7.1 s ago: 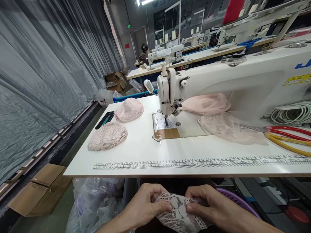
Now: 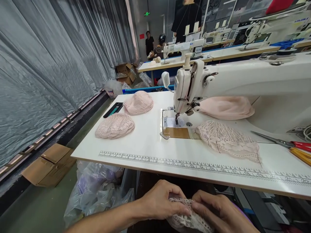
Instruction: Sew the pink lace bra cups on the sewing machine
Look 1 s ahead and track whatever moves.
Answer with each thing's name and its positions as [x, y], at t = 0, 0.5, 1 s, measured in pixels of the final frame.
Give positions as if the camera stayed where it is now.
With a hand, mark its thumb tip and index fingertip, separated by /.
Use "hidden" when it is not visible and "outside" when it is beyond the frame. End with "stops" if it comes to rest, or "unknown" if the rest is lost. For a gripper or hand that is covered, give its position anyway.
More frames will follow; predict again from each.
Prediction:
pink lace bra cup: [187, 217] [172, 216] [179, 217]
left hand: [193, 215]/[189, 210] [184, 214]/[181, 207] [186, 218]/[181, 215]

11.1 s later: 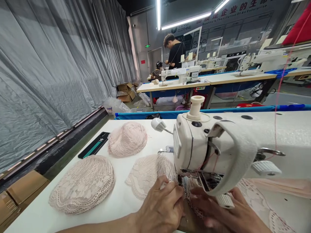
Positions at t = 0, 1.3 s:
left hand: [185, 202]/[183, 204] [187, 200]/[186, 198]
right hand: [202, 216]/[191, 203] [200, 203]/[189, 189]

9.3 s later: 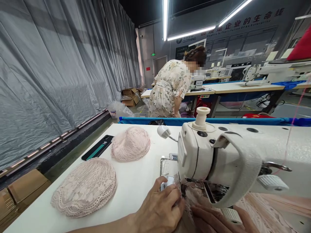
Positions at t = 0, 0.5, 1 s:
pink lace bra cup: [190, 210] [196, 221] outside
left hand: [182, 205]/[183, 201] [198, 221]/[194, 211] outside

